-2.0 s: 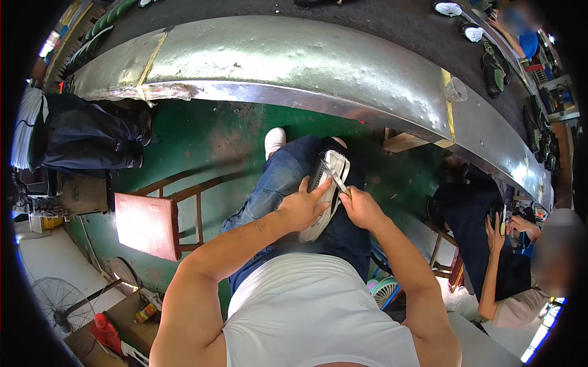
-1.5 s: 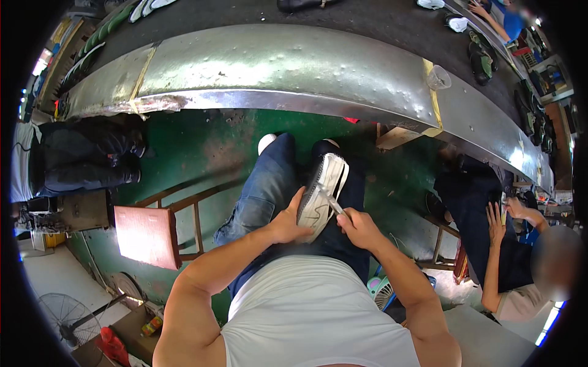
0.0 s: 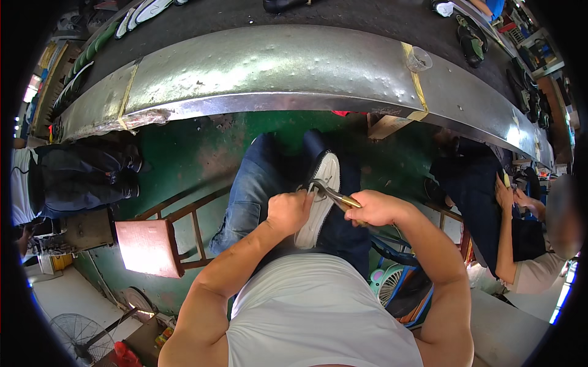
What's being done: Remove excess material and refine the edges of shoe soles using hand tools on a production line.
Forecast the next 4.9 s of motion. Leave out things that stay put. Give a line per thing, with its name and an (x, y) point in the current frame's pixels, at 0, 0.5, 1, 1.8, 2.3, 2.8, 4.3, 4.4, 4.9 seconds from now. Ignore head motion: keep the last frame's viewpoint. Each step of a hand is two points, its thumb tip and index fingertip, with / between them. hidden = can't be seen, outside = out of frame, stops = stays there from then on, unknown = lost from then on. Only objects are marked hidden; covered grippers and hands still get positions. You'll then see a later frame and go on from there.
metal lasting pliers: (336, 196) (323, 200) (322, 201) (344, 207) (323, 216) (335, 232) (332, 221) (342, 217) (367, 197)
black shoe on green last with white underside: (317, 200) (305, 194) (308, 191) (310, 203) (305, 198) (326, 207) (322, 216) (322, 216) (305, 230)
left hand: (309, 194)/(303, 195) (301, 179)/(303, 175) (307, 178)/(304, 173) (323, 187)/(303, 176) (318, 183)/(302, 175) (318, 212)/(304, 185) (314, 224)/(297, 194) (314, 225)/(299, 193) (295, 231)/(292, 188)
right hand: (345, 215)/(346, 215) (329, 217)/(334, 214) (320, 220)/(317, 220) (355, 226)/(358, 227) (335, 223)/(339, 215) (346, 247)/(349, 242) (339, 230)/(347, 228) (346, 231)/(351, 232) (365, 218)/(358, 220)

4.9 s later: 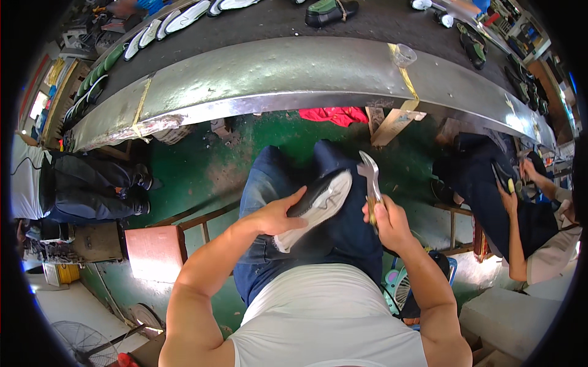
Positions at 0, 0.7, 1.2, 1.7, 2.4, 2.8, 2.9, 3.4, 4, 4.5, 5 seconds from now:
metal lasting pliers: (372, 186) (354, 223) (357, 234) (357, 234) (357, 234) (357, 234) (357, 234) (357, 234) (346, 231) (359, 255) (374, 210)
black shoe on green last with white underside: (312, 209) (295, 123) (295, 113) (286, 109) (304, 46) (301, 11) (294, 4) outside stops
left hand: (304, 225)/(300, 186) (258, 127)/(297, 124) (267, 107)/(308, 108) (269, 107)/(308, 106) (267, 53)/(289, 57) (286, 24)/(267, 24) (287, 25)/(270, 27) (269, 101)/(262, 84) (237, 234)/(218, 224) (224, 256)/(218, 237) (242, 126)/(230, 97)
right hand: (373, 205)/(366, 210) (362, 237)/(368, 235) (332, 168)/(335, 138) (320, 159)/(312, 152) (354, 84)/(366, 70) (349, 85)/(364, 72) (349, 85)/(364, 72) (345, 81)/(358, 73) (357, 251)/(359, 230) (373, 270)/(365, 253) (374, 237)/(372, 221)

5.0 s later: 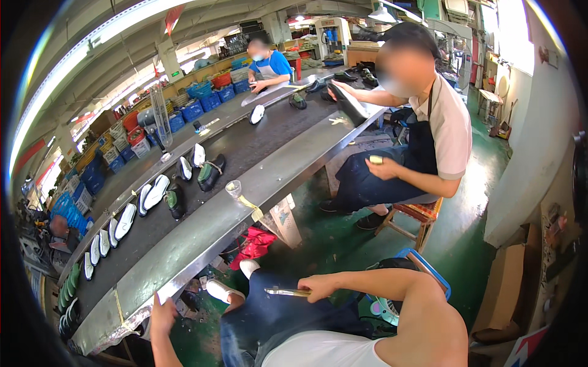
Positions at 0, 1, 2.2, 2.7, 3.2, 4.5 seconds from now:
metal lasting pliers: (288, 292) (215, 214) (216, 214) (212, 218) (225, 208) (225, 207)
left hand: (178, 297)/(164, 286) (159, 275)/(149, 280) (157, 275)/(148, 280) (159, 281)/(148, 284) (169, 259)/(162, 253) (171, 270)/(167, 267)
right hand: (309, 305)/(303, 298) (229, 224)/(225, 211) (225, 221)/(225, 209) (224, 222)/(222, 214) (232, 216)/(230, 206) (238, 212)/(236, 202)

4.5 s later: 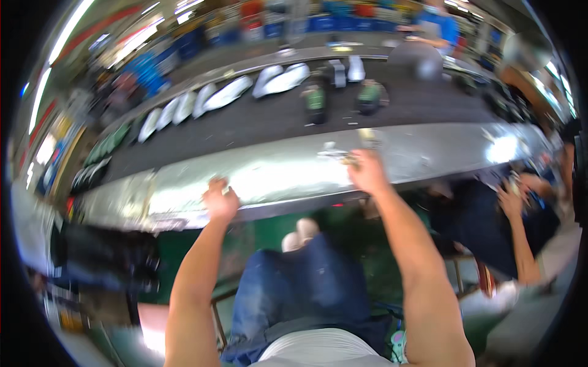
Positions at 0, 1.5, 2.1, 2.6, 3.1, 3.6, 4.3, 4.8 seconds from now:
metal lasting pliers: (339, 156) (342, 172) (328, 163) (336, 270) (327, 279) (311, 297) (302, 281) (302, 268)
black shoe on green last with white underside: (228, 94) (225, 88) (198, 191) (196, 197) (177, 265) (237, 308) (236, 300) (246, 294)
black shoe on green last with white underside: (204, 99) (203, 105) (172, 184) (173, 191) stops
left hand: (228, 189)/(224, 183) (217, 113)/(201, 123) (180, 216)/(166, 209) (219, 168)/(205, 157) (238, 236)/(233, 212) (276, 275)/(275, 255) (275, 267)/(274, 252) (281, 267)/(279, 247)
right hand: (349, 167)/(351, 154) (354, 186)/(358, 167) (334, 179)/(341, 166) (337, 286)/(340, 282) (327, 301)/(324, 296) (311, 313)/(306, 307) (319, 293)/(319, 284) (309, 282)/(312, 283)

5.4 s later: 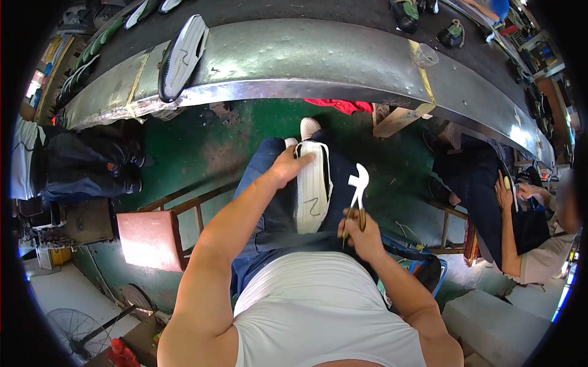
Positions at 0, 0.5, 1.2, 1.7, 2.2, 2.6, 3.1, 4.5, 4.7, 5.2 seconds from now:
metal lasting pliers: (357, 197) (347, 168) (335, 206) (329, 214) (344, 187) (335, 164) (352, 192) (341, 193) (332, 202) (339, 194)
black shoe on green last with white underside: (311, 187) (318, 187) (324, 186) (320, 184) (324, 179) (325, 180) (327, 181) (324, 191) stops
left hand: (312, 155)/(308, 150) (304, 190)/(307, 167) (314, 218)/(300, 180) (301, 184)/(305, 176) (318, 192)/(317, 167) (324, 195)/(323, 169) (315, 218)/(307, 176) (308, 184)/(310, 177) (307, 177)/(314, 170) (320, 183)/(313, 162)
right hand: (346, 217)/(344, 212) (337, 193)/(343, 184) (364, 217)/(353, 196) (343, 232)/(341, 218) (357, 202)/(355, 191) (347, 175)/(353, 178) (352, 214)/(355, 213) (351, 211)/(358, 207) (334, 217)/(337, 210) (337, 214)/(334, 214)

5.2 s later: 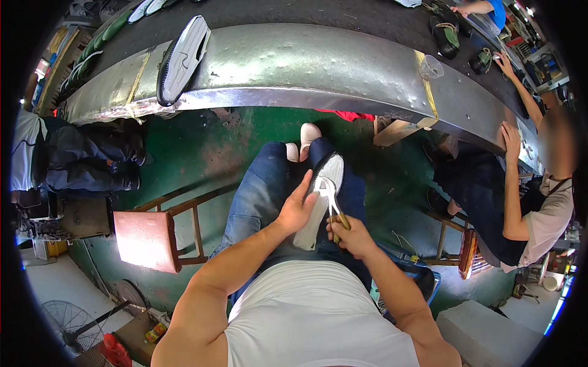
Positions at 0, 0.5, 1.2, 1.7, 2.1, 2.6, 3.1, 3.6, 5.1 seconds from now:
metal lasting pliers: (334, 206) (345, 183) (325, 234) (342, 240) (343, 187) (348, 204) (352, 201) (349, 203) (331, 180)
black shoe on green last with white underside: (318, 201) (322, 205) (317, 204) (322, 204) (320, 203) (303, 9) outside outside outside
black shoe on green last with white underside: (184, 61) (184, 61) (184, 61) (184, 61) (184, 61) (184, 61) (184, 61) (192, 109) (299, 199)
left hand: (315, 194)/(308, 172) (321, 199)/(319, 175) (322, 201)/(316, 186) (311, 226)/(301, 196) (313, 225)/(300, 194) (280, 25)/(271, 16) (263, 8)/outside (189, 64)/(195, 48) (293, 170)/(295, 151)
right hand: (331, 226)/(328, 225) (349, 199)/(346, 209) (342, 247)/(343, 232) (353, 258)/(354, 256) (349, 205)/(350, 208) (346, 219)/(345, 220) (350, 217)/(347, 219) (347, 220)/(345, 222) (331, 209)/(327, 206)

